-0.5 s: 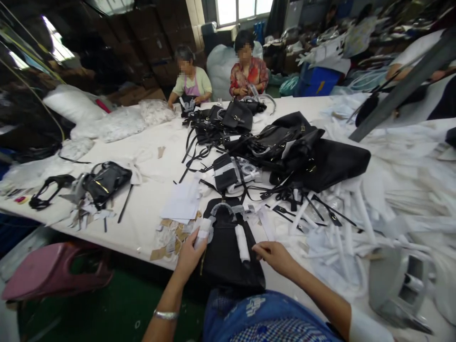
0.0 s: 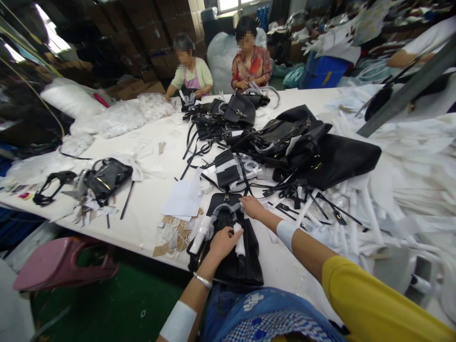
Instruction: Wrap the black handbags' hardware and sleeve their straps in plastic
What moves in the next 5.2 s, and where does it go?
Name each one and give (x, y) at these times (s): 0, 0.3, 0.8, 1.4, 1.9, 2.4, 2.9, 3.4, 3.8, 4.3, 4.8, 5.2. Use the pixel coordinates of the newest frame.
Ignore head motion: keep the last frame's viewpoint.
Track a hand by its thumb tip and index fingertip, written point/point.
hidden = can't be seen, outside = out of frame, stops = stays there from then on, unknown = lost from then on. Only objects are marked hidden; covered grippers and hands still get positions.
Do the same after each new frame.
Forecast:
black backpack with white-wrapped straps: (228, 241) (229, 244) (224, 244) (222, 240) (223, 241) (229, 235) (236, 235) (250, 234) stops
small paper strip: hidden hidden hidden hidden (268, 219) (266, 215) (268, 212) (284, 226) (296, 230) (288, 231) (263, 237) (265, 240)
left hand: (241, 231)/(236, 234) (238, 232)/(238, 228) (221, 230)/(226, 229) (231, 233)/(229, 231) (233, 242)/(236, 241) (230, 222)/(229, 220) (240, 222)/(241, 218) (246, 225)/(247, 225) (250, 229)/(253, 227) (249, 230)/(252, 229) stops
right hand: (243, 206)/(239, 200) (244, 213)/(244, 208) (232, 233)/(232, 233) (236, 235)/(232, 240) (234, 244)/(234, 241) (268, 226)/(269, 222) (270, 226)/(270, 224) (286, 232)/(285, 230) (298, 236)/(299, 229) (288, 236)/(286, 233) (269, 242)/(262, 237) (270, 243)/(270, 238)

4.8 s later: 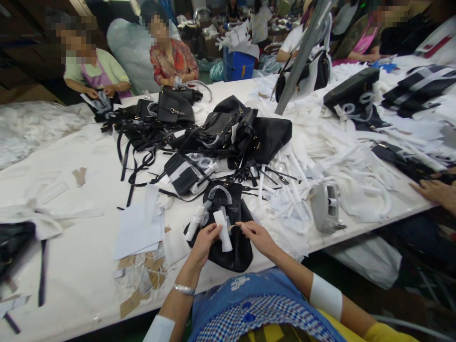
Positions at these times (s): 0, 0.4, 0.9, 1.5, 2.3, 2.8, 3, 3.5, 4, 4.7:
small paper strip: (236, 226) (238, 227) (234, 231) (226, 225) (223, 225) (221, 228) (219, 228) (216, 229) (224, 231) (229, 230)
left hand: (222, 226)/(226, 224) (223, 227)/(225, 224) (222, 227)/(225, 224) (225, 228)/(226, 223) (224, 229)/(224, 223) (224, 230)/(211, 220) (226, 232)/(217, 220) (226, 232)/(220, 226) (225, 231)/(220, 229) (228, 231)/(224, 232)
right hand: (243, 227)/(236, 225) (243, 227)/(242, 223) (240, 232)/(237, 232) (231, 225)/(231, 223) (228, 228)/(225, 225) (227, 233)/(223, 228) (228, 234)/(222, 228) (228, 233)/(223, 228) (228, 233)/(223, 226) (232, 230)/(227, 225)

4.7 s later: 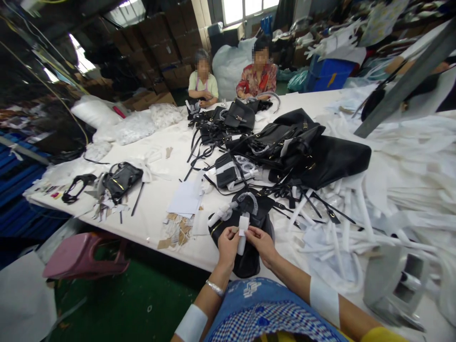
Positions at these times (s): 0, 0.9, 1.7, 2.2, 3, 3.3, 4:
right hand: (246, 232)/(245, 227) (242, 234)/(244, 233) (245, 235)/(241, 232) (280, 239)/(276, 234) (447, 329)/(432, 324) (413, 328)/(417, 334) (249, 239)/(248, 223)

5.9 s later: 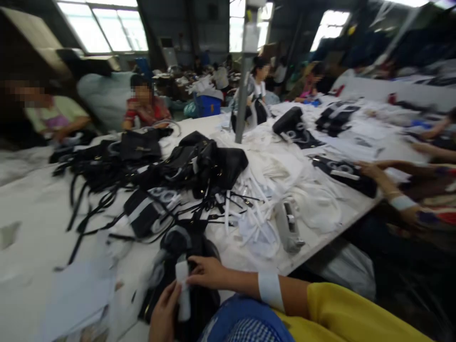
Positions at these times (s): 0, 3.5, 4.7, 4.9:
black backpack with white-wrapped straps: (184, 280) (293, 147) stops
black backpack with gold zipper and loose straps: hidden (208, 105) (152, 283) (134, 306)
left hand: (177, 285)/(176, 282) (141, 268)/(147, 253) (123, 323)/(120, 311) outside
right hand: (186, 288)/(185, 263) (225, 110)/(225, 114) (157, 322)/(145, 302) outside

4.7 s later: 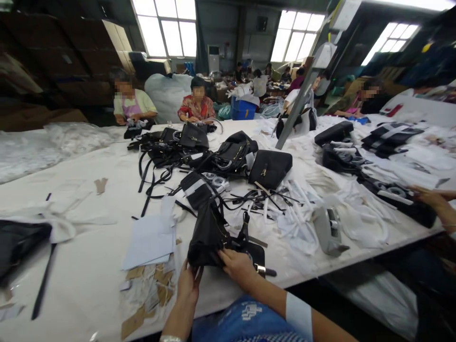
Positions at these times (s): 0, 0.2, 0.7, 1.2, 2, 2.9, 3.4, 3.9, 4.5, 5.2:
black backpack with gold zipper and loose straps: (217, 239) (205, 251) (206, 250) (210, 236) (209, 235) (206, 239) (223, 235) (224, 237) (226, 237) (222, 236)
thin rubber band: hidden hidden hidden (256, 265) (235, 265) (233, 268) (198, 290) (164, 284) (127, 278) hidden
left hand: (196, 261)/(193, 252) (182, 274)/(183, 269) (182, 258)/(174, 252) (188, 246)/(175, 234) (229, 269)/(232, 269) (236, 284)/(235, 277) (210, 291)/(210, 290) unknown
right hand: (225, 265)/(216, 250) (213, 293)/(205, 274) (265, 265)/(257, 258) (259, 270)/(256, 266) (240, 266)/(235, 269) (233, 246)/(231, 251) (241, 228)/(244, 232) (268, 248)/(271, 236) (279, 235)/(274, 236) (261, 256)/(263, 255)

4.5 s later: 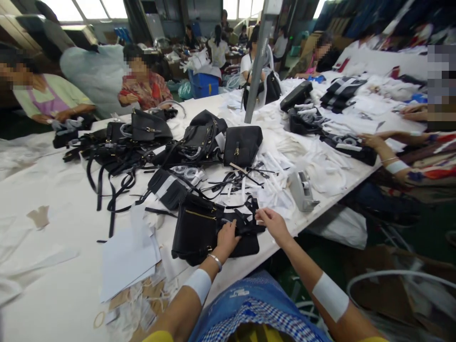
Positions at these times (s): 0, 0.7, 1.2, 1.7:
black backpack with gold zipper and loose straps: (210, 230) (202, 231) (224, 214) (234, 197)
left hand: (239, 237)/(238, 223) (233, 216)/(231, 213) (190, 214)/(186, 193) (94, 311)/(80, 332)
right hand: (259, 213)/(255, 214) (248, 234)/(250, 233) (249, 186)/(248, 181) (256, 160)/(253, 154)

